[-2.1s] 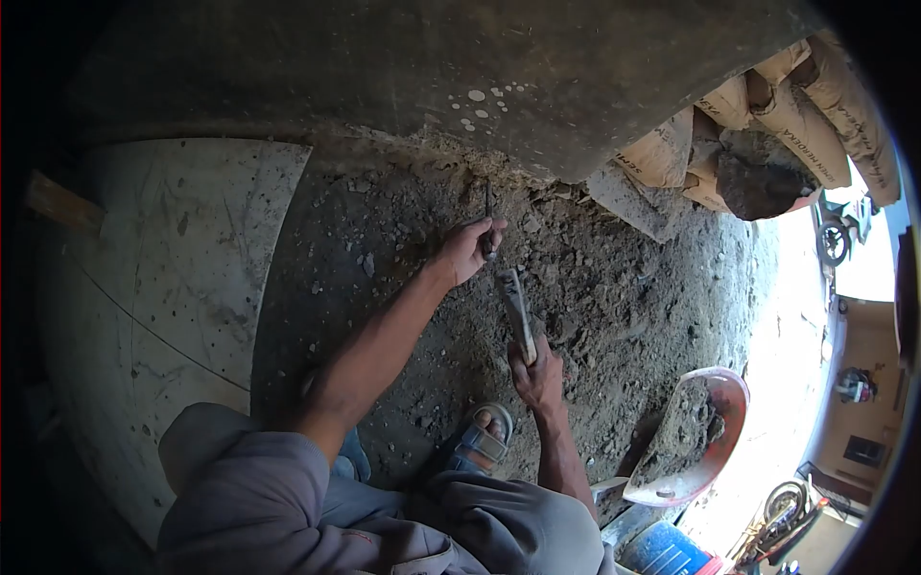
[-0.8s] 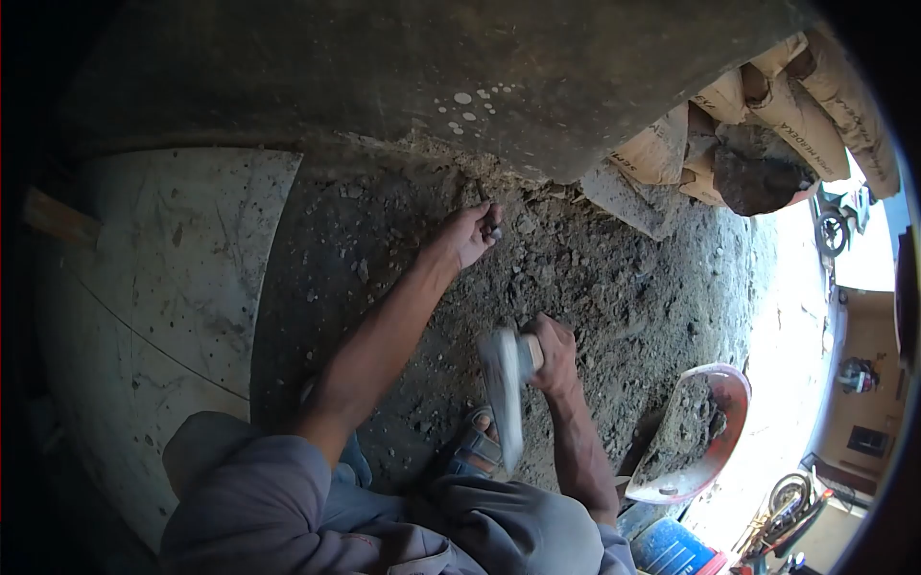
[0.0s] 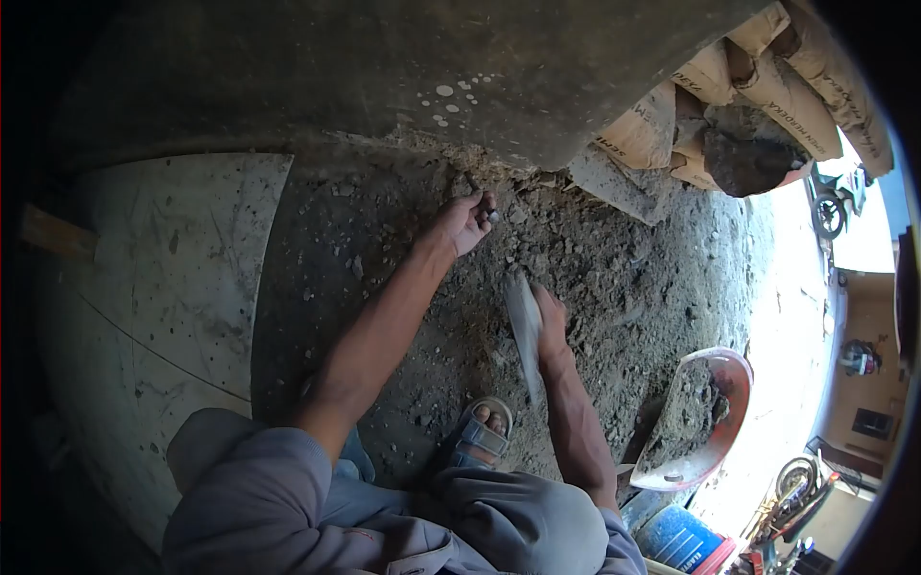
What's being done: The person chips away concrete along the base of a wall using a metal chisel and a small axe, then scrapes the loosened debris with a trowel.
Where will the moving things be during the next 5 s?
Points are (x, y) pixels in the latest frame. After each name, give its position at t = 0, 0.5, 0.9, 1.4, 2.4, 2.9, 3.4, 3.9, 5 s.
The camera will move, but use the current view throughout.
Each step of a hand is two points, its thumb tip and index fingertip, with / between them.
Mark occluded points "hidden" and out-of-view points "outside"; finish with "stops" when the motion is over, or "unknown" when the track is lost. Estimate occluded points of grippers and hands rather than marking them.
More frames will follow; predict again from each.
metal chisel: (485, 206) (484, 203) (472, 231) (465, 216) (458, 204) (460, 213) (449, 206) (443, 205) (445, 197)
small axe with wooden handle: (531, 319) (534, 278) (531, 335) (518, 336) (498, 276) (486, 325) (484, 326) (465, 284) (462, 309)
left hand: (483, 193)/(492, 195) (479, 189)/(485, 194) (478, 241)/(484, 247) (466, 217)/(480, 219) (461, 192)/(473, 198) (463, 208)/(475, 214) (444, 198)/(464, 199) (440, 200)/(459, 203) (447, 183)/(457, 188)
right hand: (514, 307)/(526, 301) (526, 309)/(531, 303) (513, 354)/(518, 355) (501, 357)/(509, 359) (502, 312)/(515, 302) (492, 337)/(502, 323) (483, 345)/(496, 332) (497, 303)/(502, 293) (488, 322)/(492, 305)

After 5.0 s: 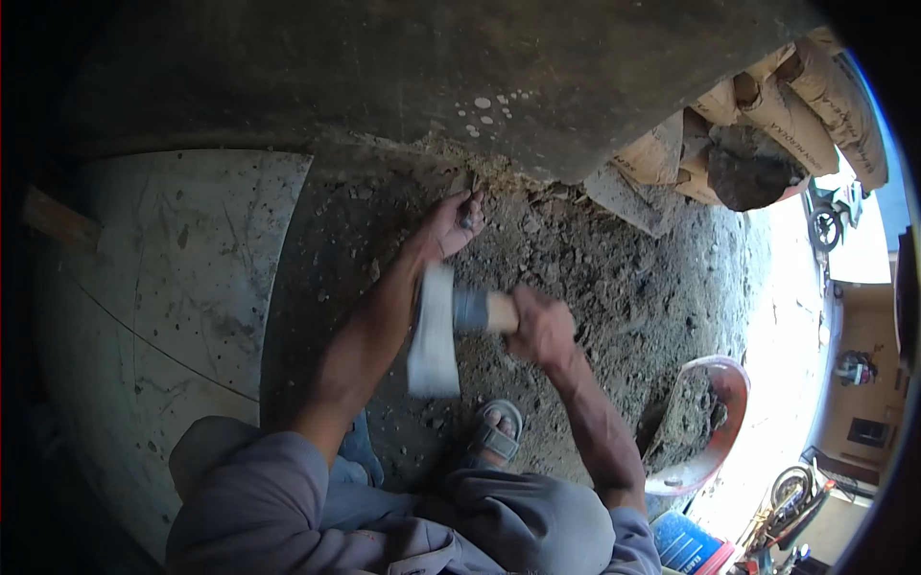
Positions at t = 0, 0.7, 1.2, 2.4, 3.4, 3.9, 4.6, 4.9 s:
metal chisel: (468, 204) (470, 206) (488, 228) (489, 215) (498, 216) stops
small axe with wooden handle: (486, 312) (512, 276) (519, 354) (497, 372) (518, 314) (531, 352) (535, 334) (540, 368)
left hand: (470, 191)/(480, 196) (462, 197)/(474, 200) (488, 233)/(496, 243) (490, 204)/(498, 211) stops
right hand: (510, 325)/(516, 309) (527, 299)/(535, 290) (512, 367)/(522, 363) (516, 356)/(519, 346) (533, 329)/(540, 317) (527, 333)/(532, 318) (529, 319)/(537, 309) (528, 334)/(537, 327)

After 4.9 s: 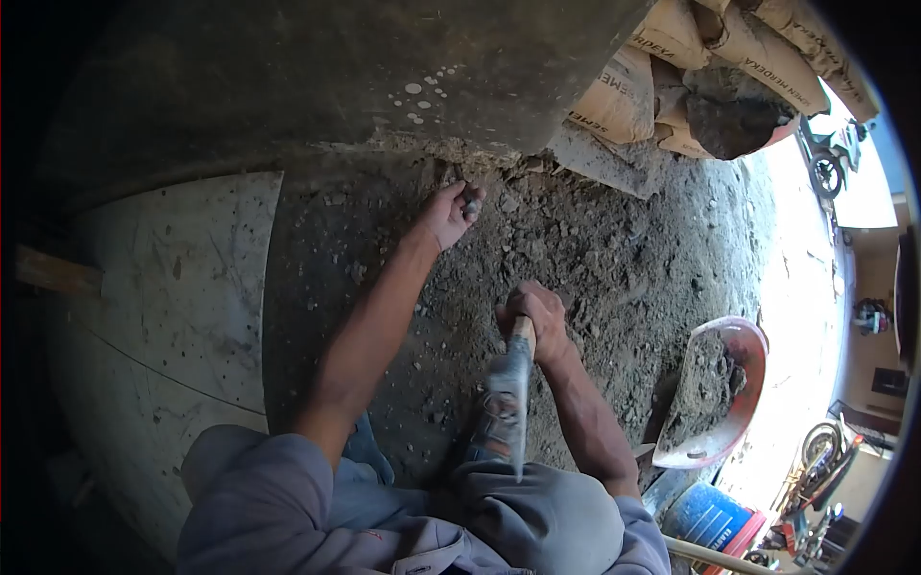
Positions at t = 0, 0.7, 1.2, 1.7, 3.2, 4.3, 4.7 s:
metal chisel: (469, 198) (461, 204) (463, 214) (456, 202) (452, 203) (447, 206) (458, 203)
small axe with wooden handle: (520, 352) (545, 290) (552, 325) (499, 380) (492, 340) (505, 351) (500, 344)
left hand: (459, 186)/(466, 191) (459, 196)/(466, 202) (463, 205)/(476, 205) (450, 186)/(466, 191) (446, 189)/(462, 196) (449, 194)/(455, 202) (457, 191)/(465, 198)
right hand: (503, 318)/(511, 308) (523, 306)/(533, 295) (524, 333)/(534, 327) (496, 356)/(495, 331) (490, 346)/(496, 330) (513, 325)/(516, 309) (502, 330)/(509, 316)

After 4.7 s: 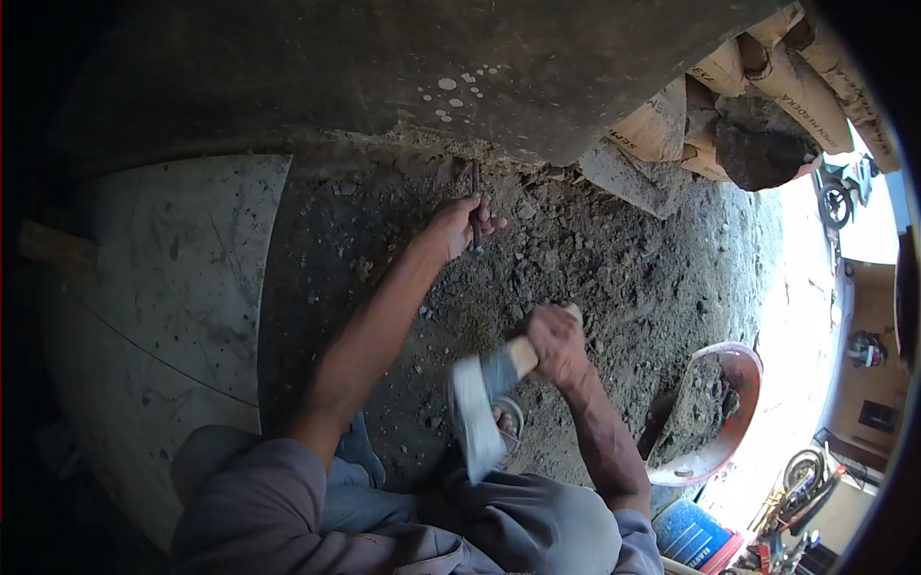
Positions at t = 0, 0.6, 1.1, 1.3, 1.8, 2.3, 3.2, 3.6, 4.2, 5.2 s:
metal chisel: (476, 207) (484, 200) (474, 218) (475, 219) (466, 206) (471, 205) (481, 206) (477, 205) (481, 198) (449, 208)
small axe with wooden handle: (511, 362) (520, 292) (487, 344) (490, 344) (495, 339) (492, 356) (534, 263) (540, 282) (537, 360) (536, 327)
left hand: (477, 194)/(485, 203) (480, 179)/(485, 191) (475, 207)/(483, 220) (477, 210)/(487, 221) (464, 193)/(476, 201) (469, 192)/(481, 200) (483, 193)/(490, 201) (478, 199)/(489, 207) (476, 179)/(488, 186) (449, 202)/(465, 206)
right hand: (514, 348)/(523, 335) (536, 312)/(547, 296) (502, 344)/(509, 327) (502, 356)/(511, 339) (505, 354)/(515, 340) (507, 346)/(511, 331) (539, 292)/(546, 283) (529, 305)/(541, 300) (510, 323)/(525, 314) (519, 344)/(530, 345)

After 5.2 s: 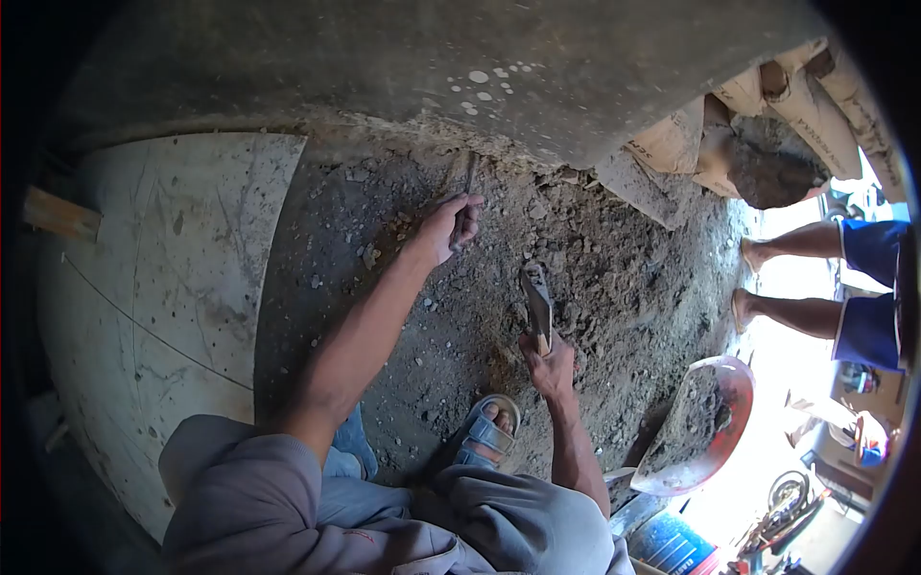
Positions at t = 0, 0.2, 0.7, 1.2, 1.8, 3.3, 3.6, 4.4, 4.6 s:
metal chisel: (463, 201) (458, 193) (439, 181) (435, 174) (436, 168) (430, 165) (433, 167) (443, 177) (439, 167)
small axe with wooden handle: (541, 326) (519, 324) (365, 330) (391, 287) (381, 241) (365, 226) (421, 202) (413, 234) (392, 310)
left hand: (464, 196)/(480, 201) (458, 186)/(474, 188) (444, 169)/(461, 175) (442, 164)/(443, 167) (447, 159)/(443, 167) (440, 149)/(442, 156) (435, 153)/(437, 159) (446, 154)/(458, 161) (442, 156)/(457, 169)
right hand: (524, 342)/(534, 345) (512, 344)/(522, 338) (397, 312)/(381, 284) (421, 255)/(424, 244) (420, 262)/(424, 250) (427, 251)/(428, 227) (468, 244)/(468, 225) (454, 250)/(457, 239) (430, 282)/(432, 268)

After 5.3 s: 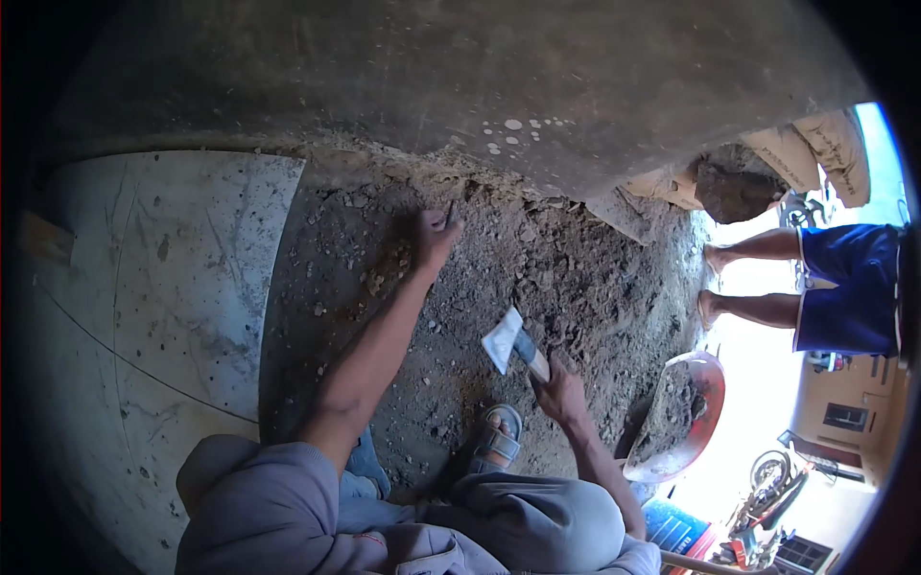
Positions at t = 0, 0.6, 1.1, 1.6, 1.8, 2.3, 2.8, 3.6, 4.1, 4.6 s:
metal chisel: (449, 214) (465, 248) (482, 249) (489, 228) (499, 221) (499, 224) (501, 218) (505, 251) (341, 332) (313, 395)
small axe with wooden handle: (532, 359) (539, 367) (543, 373) (556, 359) (576, 351) (542, 305) (565, 303) (555, 334) (519, 305) (471, 247)
left hand: (460, 224)/(445, 215) (476, 238)/(472, 229) (486, 234)/(488, 234) (491, 208)/(497, 208) (498, 201)/(505, 201) (499, 203)/(508, 205) (494, 204)/(500, 204) (510, 237)/(511, 241) (339, 346)/(329, 353) (312, 408)/(306, 410)
right hand: (537, 380)/(547, 372) (528, 392)/(530, 393) (539, 399)/(539, 390) (551, 381)/(551, 371) (566, 362)/(567, 350) (536, 312)/(532, 316) (549, 309)/(545, 317) (539, 352)/(539, 353) (530, 329)/(534, 310) (490, 260)/(480, 251)

